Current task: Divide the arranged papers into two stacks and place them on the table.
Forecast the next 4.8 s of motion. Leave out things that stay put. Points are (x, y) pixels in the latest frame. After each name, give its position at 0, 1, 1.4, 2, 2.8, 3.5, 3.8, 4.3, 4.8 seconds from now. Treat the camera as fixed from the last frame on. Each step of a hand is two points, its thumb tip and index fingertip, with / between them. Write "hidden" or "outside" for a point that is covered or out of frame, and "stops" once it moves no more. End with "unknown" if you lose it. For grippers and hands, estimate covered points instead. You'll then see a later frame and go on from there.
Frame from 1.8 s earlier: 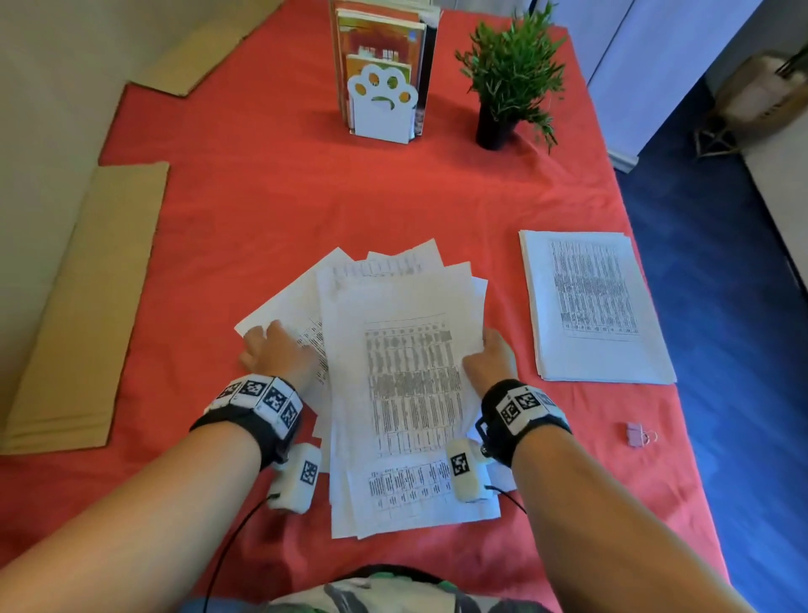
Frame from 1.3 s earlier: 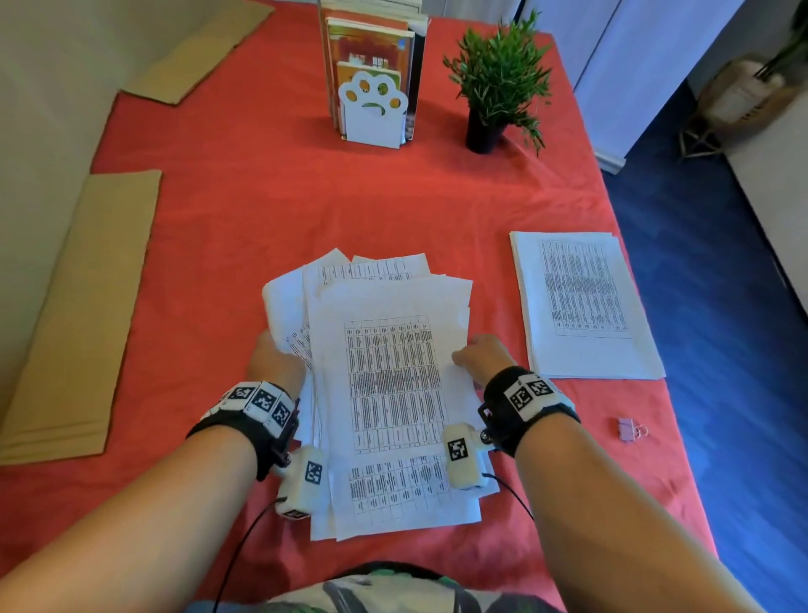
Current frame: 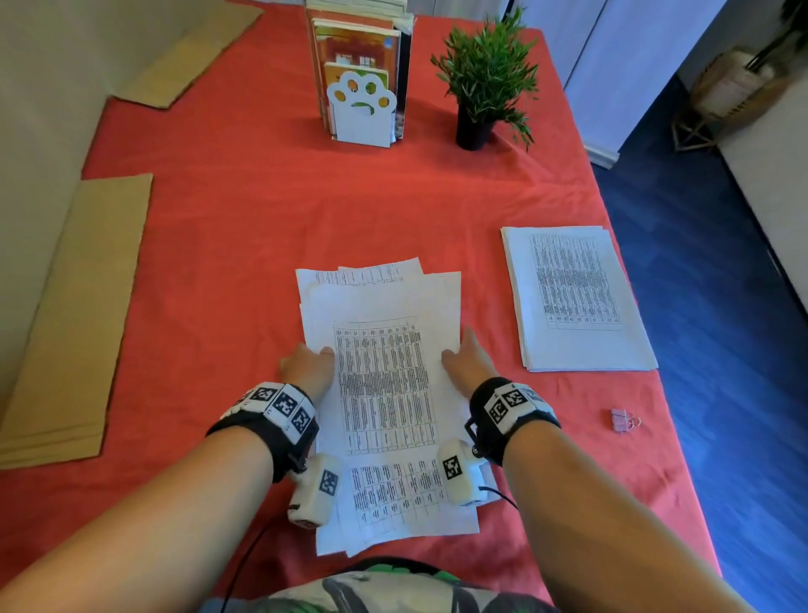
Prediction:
stack of printed papers: (385, 398) (415, 233) (410, 276) (417, 292) (412, 281) (412, 288) (407, 269) (411, 273) (411, 284)
left hand: (325, 348)/(312, 357) (347, 263)/(323, 228) (343, 233)/(294, 207) (315, 182)/(288, 151) (348, 269)/(332, 226) (349, 267)/(351, 241) (338, 259)/(343, 244) (351, 291)/(340, 256) (352, 294)/(353, 263)
right hand: (452, 356)/(457, 337) (481, 287)/(500, 236) (470, 319)/(485, 261) (463, 316)/(471, 280) (497, 259)/(563, 171) (483, 292)/(505, 232) (477, 285)/(501, 233) (474, 289)/(495, 248) (474, 300)/(500, 257)

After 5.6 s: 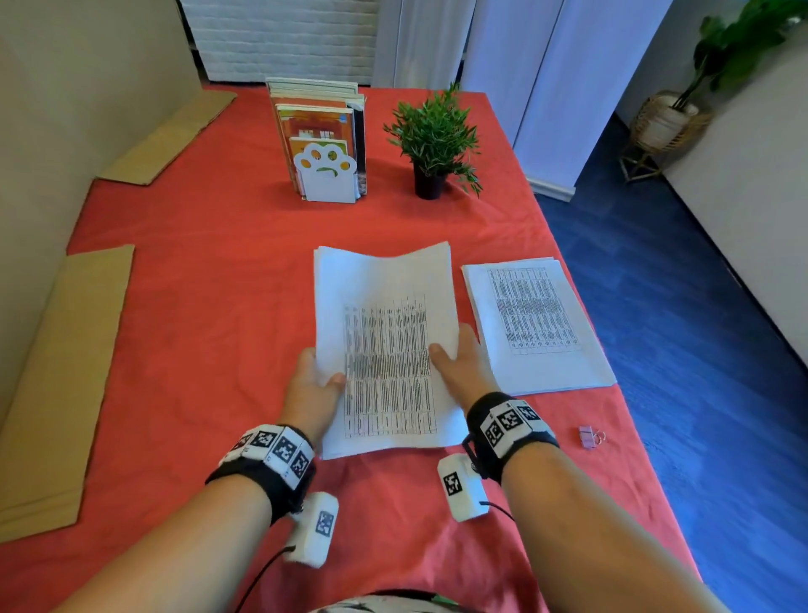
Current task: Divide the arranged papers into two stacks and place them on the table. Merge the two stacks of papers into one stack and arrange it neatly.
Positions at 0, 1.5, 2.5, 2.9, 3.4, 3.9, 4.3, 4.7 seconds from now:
stack of printed papers: (388, 351) (386, 394) (381, 410) (382, 396) (388, 320) (388, 346) (384, 347) (349, 353)
stack of printed papers: (537, 322) (533, 322) (467, 288) hidden hidden hidden hidden hidden
left hand: (341, 374)/(335, 354) (339, 419)/(331, 398) (335, 424)/(327, 406) (334, 416)/(327, 400) (329, 372)/(319, 339) (329, 347)/(304, 318) (330, 341)/(303, 308) (330, 346)/(316, 309)
right hand: (436, 345)/(445, 332) (580, 368)/(608, 358) (525, 321)/(527, 313) (449, 419)/(453, 400) (445, 337)/(448, 321) (461, 350)/(482, 286) (465, 347)/(470, 277) (386, 348)/(358, 273)

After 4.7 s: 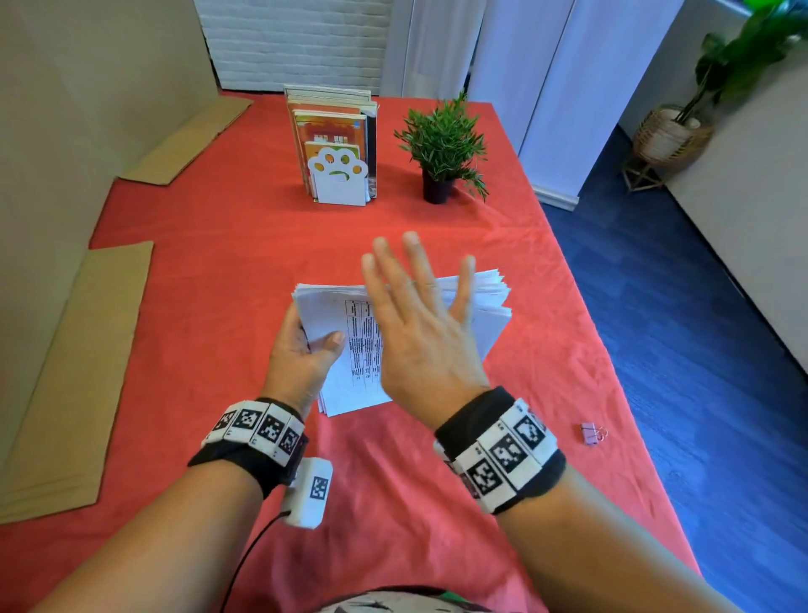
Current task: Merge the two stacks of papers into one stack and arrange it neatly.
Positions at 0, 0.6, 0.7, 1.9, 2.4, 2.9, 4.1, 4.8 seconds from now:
stack of printed papers: (364, 341) (395, 344) (400, 344) (396, 337) (404, 332) (405, 339) (409, 415) (414, 456)
left hand: (345, 335)/(333, 298) (337, 333)/(333, 303) (341, 330)/(336, 301) (313, 299)/(317, 270) (333, 318)/(313, 287) (349, 357)/(319, 319) (358, 409)/(348, 391) (360, 427)/(352, 414)
right hand: (401, 333)/(375, 263) (484, 308)/(485, 253) (477, 312)/(491, 267) (479, 304)/(485, 252) (470, 317)/(477, 288) (464, 355)/(489, 308) (459, 372)/(460, 367) (469, 418)/(472, 395)

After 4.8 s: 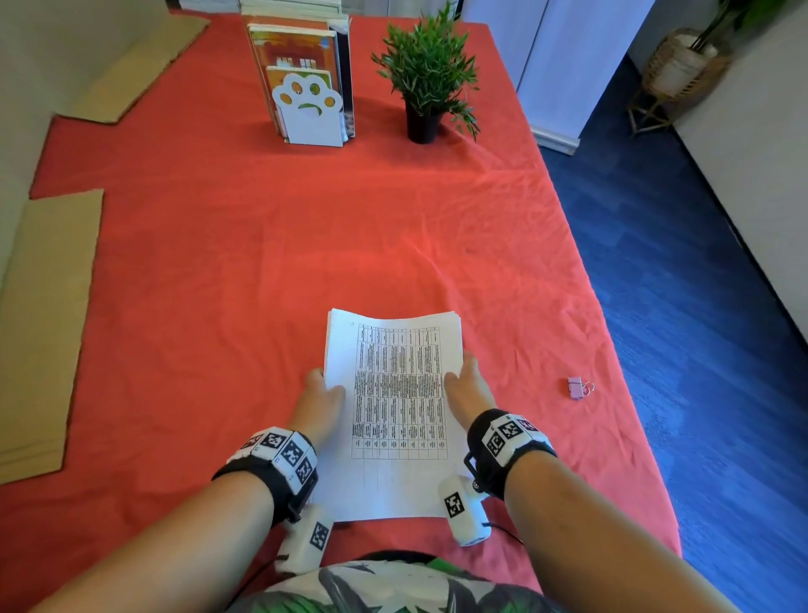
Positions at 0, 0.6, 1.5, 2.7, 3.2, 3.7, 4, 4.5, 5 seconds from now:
stack of printed papers: (394, 415) (394, 426) (385, 438) (368, 280) (363, 294) (364, 291) (366, 288) stops
purple binder clip: (577, 388) (577, 388) (531, 368) hidden (461, 359) stops
left hand: (337, 387)/(329, 374) (370, 334)/(372, 304) (355, 342)/(359, 343) (296, 269)/(272, 231) (299, 289)/(282, 258) (291, 277)/(286, 250) (301, 280)/(288, 250) (316, 289)/(285, 258) (311, 301)/(293, 268)
right hand: (452, 375)/(456, 352) (459, 380)/(453, 369) (542, 369)/(534, 373) (429, 250)/(430, 234) (457, 256)/(458, 209) (459, 254)/(448, 210) (458, 273)/(470, 208) (443, 294)/(460, 239) (434, 296)/(441, 289)

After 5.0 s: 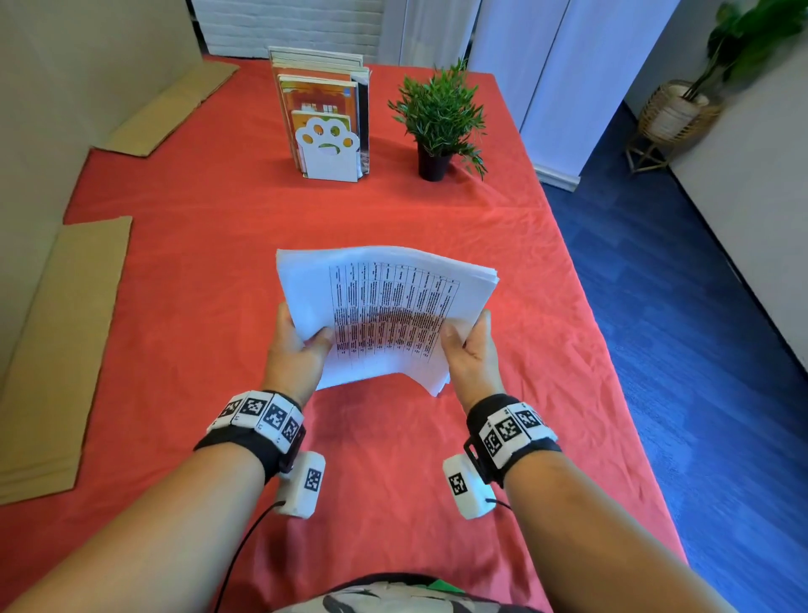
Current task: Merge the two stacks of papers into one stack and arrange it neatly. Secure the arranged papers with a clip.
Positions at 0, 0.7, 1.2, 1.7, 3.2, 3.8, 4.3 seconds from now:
stack of printed papers: (385, 316) (387, 452) (390, 458) (389, 456) (390, 444) (384, 358) (403, 321)
purple binder clip: (473, 388) (473, 388) (475, 381) (430, 355) (388, 339) (359, 270) (403, 229)
left hand: (328, 328)/(313, 297) (360, 350)/(363, 328) (356, 359)/(356, 363) (360, 358)/(359, 363) (383, 342)/(373, 352) (335, 280)/(339, 291) (356, 343)/(339, 335)
right hand: (446, 327)/(453, 320) (440, 414)/(436, 402) (489, 376)/(495, 379) (437, 356)/(442, 362) (398, 366)/(393, 335) (444, 357)/(443, 347) (464, 327)/(458, 335)

